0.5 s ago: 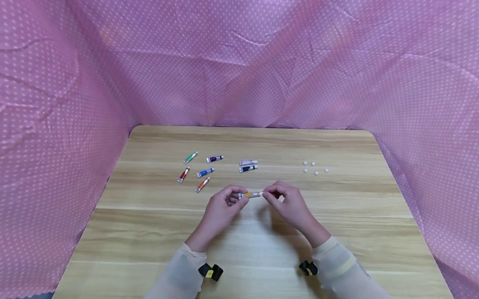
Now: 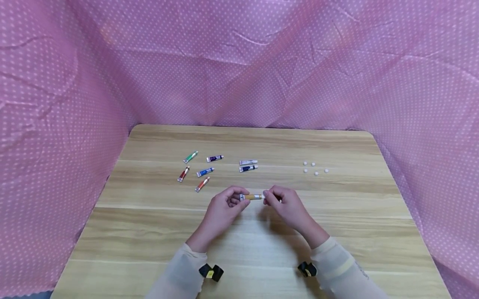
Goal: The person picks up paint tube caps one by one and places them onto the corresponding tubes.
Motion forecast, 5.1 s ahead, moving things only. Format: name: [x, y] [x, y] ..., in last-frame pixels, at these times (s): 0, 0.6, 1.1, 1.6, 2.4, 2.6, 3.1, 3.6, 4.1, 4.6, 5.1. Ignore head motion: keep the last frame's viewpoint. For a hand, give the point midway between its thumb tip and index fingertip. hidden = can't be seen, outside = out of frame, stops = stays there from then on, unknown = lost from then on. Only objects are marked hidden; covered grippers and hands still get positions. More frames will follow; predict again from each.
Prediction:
yellow paint tube: [251, 197] [250, 196] [251, 196] [252, 197] [255, 195] [257, 195] [254, 195] [249, 197] [248, 190] [248, 184] [249, 180]
small white cap: [263, 197] [263, 194] [264, 194] [264, 196] [268, 193] [268, 193] [265, 194] [259, 197] [258, 189] [257, 182] [258, 179]
left hand: [246, 197] [245, 196] [246, 196] [248, 197] [249, 195] [251, 197] [248, 198] [243, 198] [243, 192] [243, 186] [242, 181]
right hand: [261, 197] [261, 195] [261, 194] [261, 195] [265, 193] [266, 193] [277, 190] [314, 177] [335, 169] [330, 169] [326, 171]

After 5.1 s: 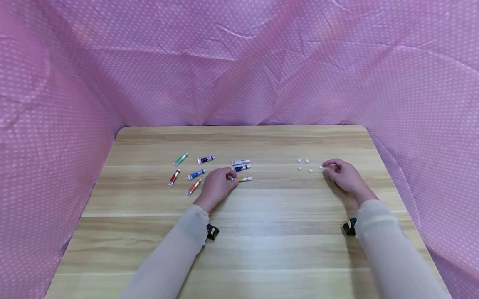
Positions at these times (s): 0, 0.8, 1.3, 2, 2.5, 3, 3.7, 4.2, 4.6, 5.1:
orange paint tube: [195, 188] [195, 188] [195, 188] [195, 188] [195, 188] [194, 186] [192, 184] [200, 187] [203, 184] [210, 182]
small white cap: [320, 167] [321, 168] [321, 167] [325, 167] [331, 166] [335, 166] [343, 166] [332, 164] [320, 161] [305, 163]
left hand: [235, 181] [233, 179] [233, 179] [227, 182] [202, 182] [191, 186] [190, 183] [199, 185] [203, 181] [206, 181]
right hand: [319, 167] [316, 166] [316, 166] [320, 165] [326, 164] [331, 164] [335, 162] [326, 160] [314, 158] [299, 163]

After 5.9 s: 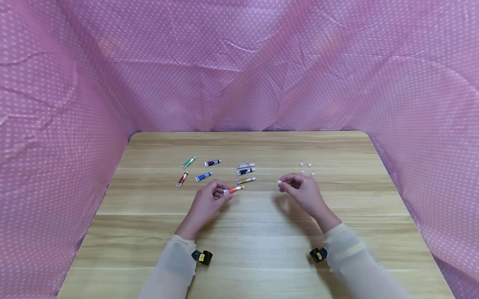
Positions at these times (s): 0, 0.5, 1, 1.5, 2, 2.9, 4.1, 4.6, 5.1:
orange paint tube: [233, 190] [239, 195] [244, 198] [246, 196] [246, 193] [244, 198] stops
small white cap: [280, 183] [264, 193] [257, 195] [258, 194] [258, 191] [256, 199] stops
left hand: [227, 192] [234, 197] [239, 200] [240, 198] [241, 195] [239, 200] stops
right hand: [276, 183] [260, 194] [255, 197] [255, 195] [255, 193] [254, 199] [255, 203] [257, 205] [260, 206]

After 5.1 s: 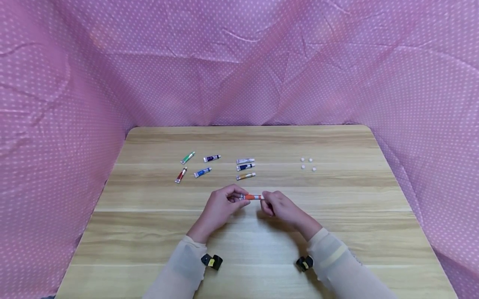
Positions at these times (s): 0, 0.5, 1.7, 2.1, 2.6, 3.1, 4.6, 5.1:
small white cap: [262, 198] [263, 195] [264, 197] [262, 194] [264, 192] [263, 193] [261, 196] [255, 189]
right hand: [263, 202] [262, 198] [261, 194] [260, 188] [260, 193] [260, 194] [257, 197] [271, 190]

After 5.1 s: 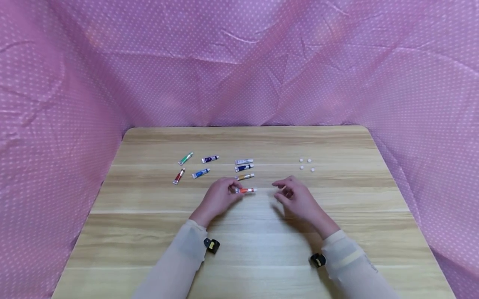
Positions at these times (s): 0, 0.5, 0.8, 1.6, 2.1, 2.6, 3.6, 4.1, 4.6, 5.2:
left hand: [240, 193] [237, 191] [237, 189] [235, 189] [227, 185] [197, 171] [198, 176] stops
right hand: [271, 191] [300, 177] [308, 173] [310, 168] [308, 170] [308, 170] [308, 171] [308, 169] [311, 165] [308, 163]

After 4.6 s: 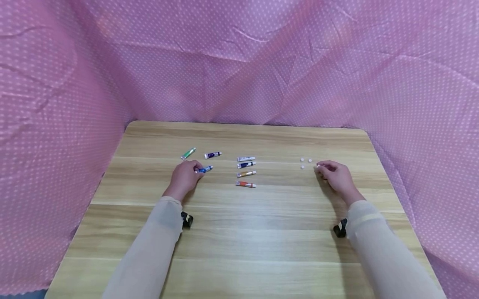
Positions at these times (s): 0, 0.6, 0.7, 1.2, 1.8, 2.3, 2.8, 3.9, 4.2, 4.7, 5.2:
light blue paint tube: [204, 170] [204, 172] [204, 174] [205, 177] [212, 181] [216, 182] [221, 181] [235, 187] [241, 189] [244, 191] [247, 192]
small white cap: [318, 166] [315, 164] [315, 164] [316, 165] [311, 165] [303, 167] [297, 169] [271, 182] [266, 187] [261, 190] [260, 191]
left hand: [201, 173] [201, 174] [201, 174] [204, 178] [207, 183] [211, 184] [216, 183] [229, 188] [234, 189] [238, 192] [240, 194]
right hand: [313, 165] [311, 163] [310, 163] [310, 163] [306, 164] [299, 167] [293, 169] [268, 183] [263, 187] [258, 191] [257, 192]

